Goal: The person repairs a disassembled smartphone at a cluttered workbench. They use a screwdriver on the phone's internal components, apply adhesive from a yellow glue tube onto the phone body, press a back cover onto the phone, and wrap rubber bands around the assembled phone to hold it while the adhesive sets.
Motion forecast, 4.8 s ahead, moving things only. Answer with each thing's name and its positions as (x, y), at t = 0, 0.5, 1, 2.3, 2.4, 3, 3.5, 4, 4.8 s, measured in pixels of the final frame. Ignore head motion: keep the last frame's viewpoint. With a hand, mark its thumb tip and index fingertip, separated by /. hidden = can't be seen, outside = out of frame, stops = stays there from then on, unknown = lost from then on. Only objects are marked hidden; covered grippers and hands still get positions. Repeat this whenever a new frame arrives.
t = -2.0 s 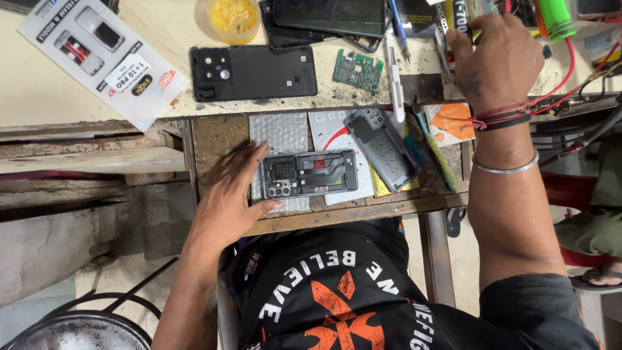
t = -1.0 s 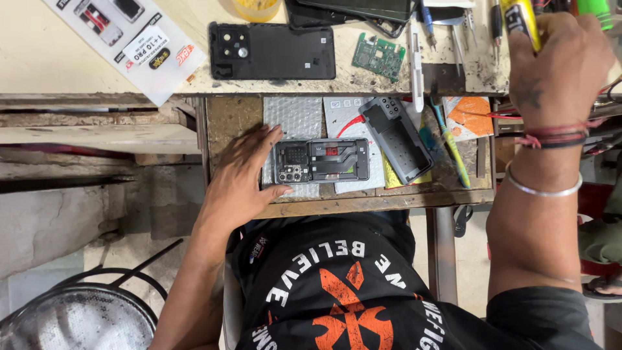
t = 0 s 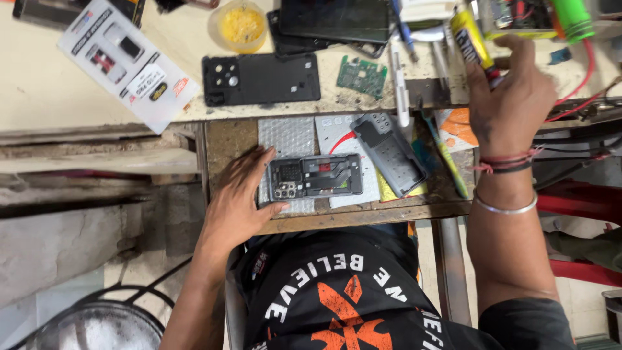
yellow T-7000 glue tube: (472, 45) (450, 50) (450, 50) (450, 50) (450, 50) (450, 50) (450, 50) (450, 50) (449, 43)
left hand: (285, 208)/(270, 149) (271, 199)/(253, 139) (244, 165)/(236, 160) (251, 183)/(247, 165) (253, 186)/(249, 169) (254, 189)/(252, 170) (247, 184)/(247, 167) (239, 180)/(243, 168) (245, 177)/(248, 164)
right hand: (472, 73)/(503, 45) (342, 191)/(326, 178) (297, 196)/(273, 182) (288, 211)/(268, 186) (290, 212)/(270, 189) (293, 209)/(273, 189) (295, 205)/(281, 190) (339, 175)/(335, 162) (450, 73)/(470, 65)

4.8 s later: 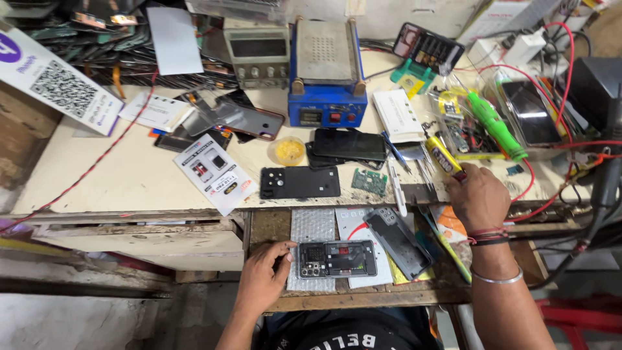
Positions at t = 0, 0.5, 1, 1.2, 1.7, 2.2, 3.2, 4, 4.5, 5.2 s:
yellow T-7000 glue tube: (444, 158) (462, 181) (380, 286) (381, 286) (379, 285) (395, 273) (348, 239) (324, 239) stops
black glue tube cap: (426, 130) (427, 151) hidden hidden hidden hidden hidden hidden hidden hidden
left hand: (290, 255)/(292, 244) (290, 254)/(290, 245) (336, 281)/(339, 274) (344, 284)/(340, 274) (344, 287)/(338, 276) (309, 268)/(308, 263) (307, 277)/(288, 235) (304, 287)/(287, 239) stops
right hand: (449, 178)/(463, 173) (472, 210)/(477, 191) (401, 292)/(386, 279) (396, 294)/(382, 276) (394, 289)/(383, 274) (411, 282)/(400, 267) (363, 243)/(362, 229) (338, 239)/(333, 228) stops

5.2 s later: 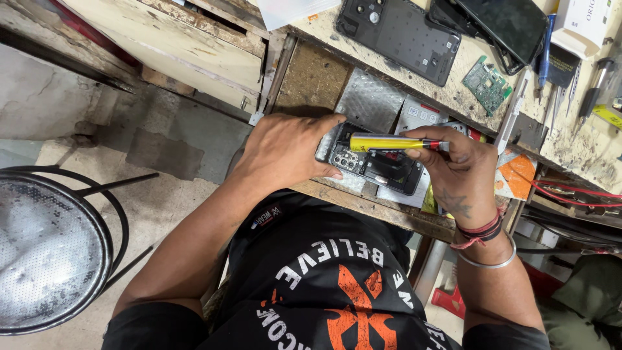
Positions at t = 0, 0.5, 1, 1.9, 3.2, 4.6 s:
yellow T-7000 glue tube: (393, 143) (396, 132) (403, 129) (427, 146) (458, 165) (482, 188)
right hand: (409, 149)/(410, 134) (413, 139)/(417, 125) (418, 136)/(425, 122) (443, 154)/(447, 139) (473, 174)/(482, 163) (496, 199)/(505, 187)

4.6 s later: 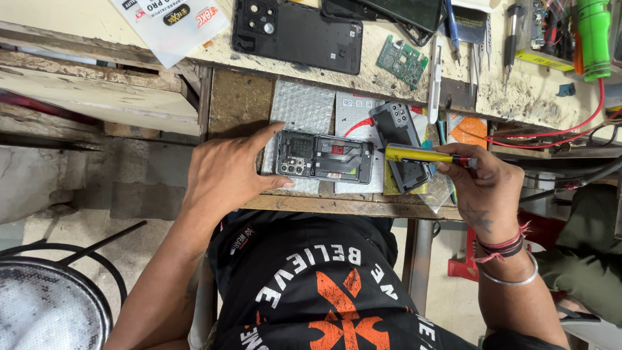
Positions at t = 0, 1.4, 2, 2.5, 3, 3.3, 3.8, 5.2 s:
yellow T-7000 glue tube: (425, 156) (416, 195) (404, 191) (387, 190) (367, 187) (355, 186) (340, 183) (314, 172)
left hand: (290, 188)/(278, 124) (289, 192)/(276, 131) (282, 202)/(275, 130) (279, 204)/(273, 129) (275, 205)/(269, 131) (274, 203)/(268, 130) stops
right hand: (440, 163)/(445, 150) (438, 202)/(439, 188) (425, 199)/(425, 185) (409, 198)/(408, 183) (389, 194)/(388, 180) (379, 192)/(376, 177) (363, 186)/(360, 176) (332, 177)/(332, 164)

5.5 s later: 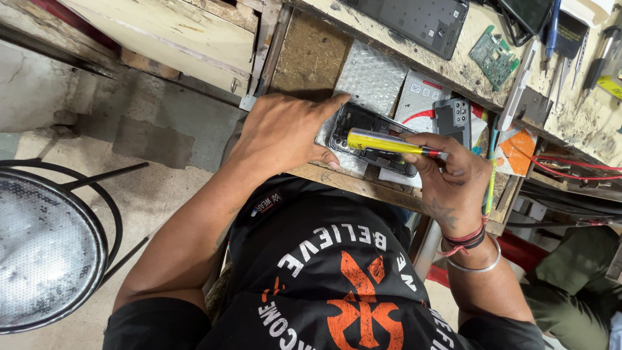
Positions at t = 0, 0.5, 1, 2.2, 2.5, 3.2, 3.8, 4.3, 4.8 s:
yellow T-7000 glue tube: (390, 145) (392, 135) (395, 125) (384, 182) (347, 190) (351, 194) (376, 206) stops
left hand: (334, 174)/(342, 94) (332, 174)/(342, 97) (333, 174)/(340, 96) (328, 139)/(335, 146) (358, 167)/(364, 156) (376, 181)/(381, 153) (398, 202)/(389, 190) (392, 204)/(386, 189) (392, 201)/(385, 188)
right hand: (410, 152)/(414, 140) (412, 144)/(417, 130) (413, 133)/(421, 119) (400, 192)/(395, 178) (365, 220)/(369, 199) (408, 191)/(414, 183) (441, 223)/(448, 213) (433, 217)/(439, 207) (431, 217)/(439, 206)

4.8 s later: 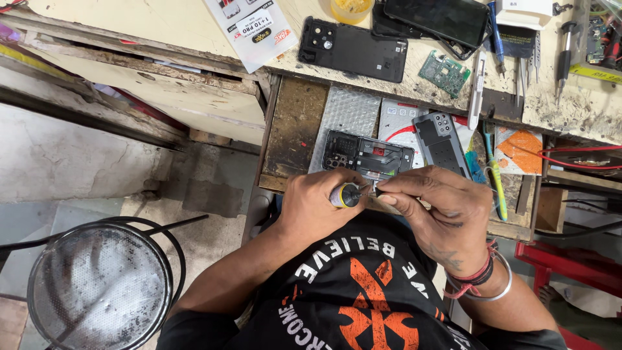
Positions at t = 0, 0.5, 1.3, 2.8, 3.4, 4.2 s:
yellow T-7000 glue tube: (343, 195) (341, 194) (346, 181) outside stops
black glue tube cap: (379, 192) (380, 187) (382, 180) outside outside hidden
light blue phone back cover with grey inside: (442, 146) (442, 146) (442, 146) (442, 146) (431, 142) (374, 222)
left hand: (366, 192)/(357, 182) (358, 195)/(351, 178) (351, 181)/(351, 157) (264, 40)/(269, 14) (290, 145)/(291, 129) (346, 249)/(372, 180)
right hand: (386, 194)/(388, 183) (393, 202)/(388, 187) (381, 184)/(391, 170) (482, 148)/(488, 148) (424, 175)/(465, 137) (442, 239)/(397, 210)

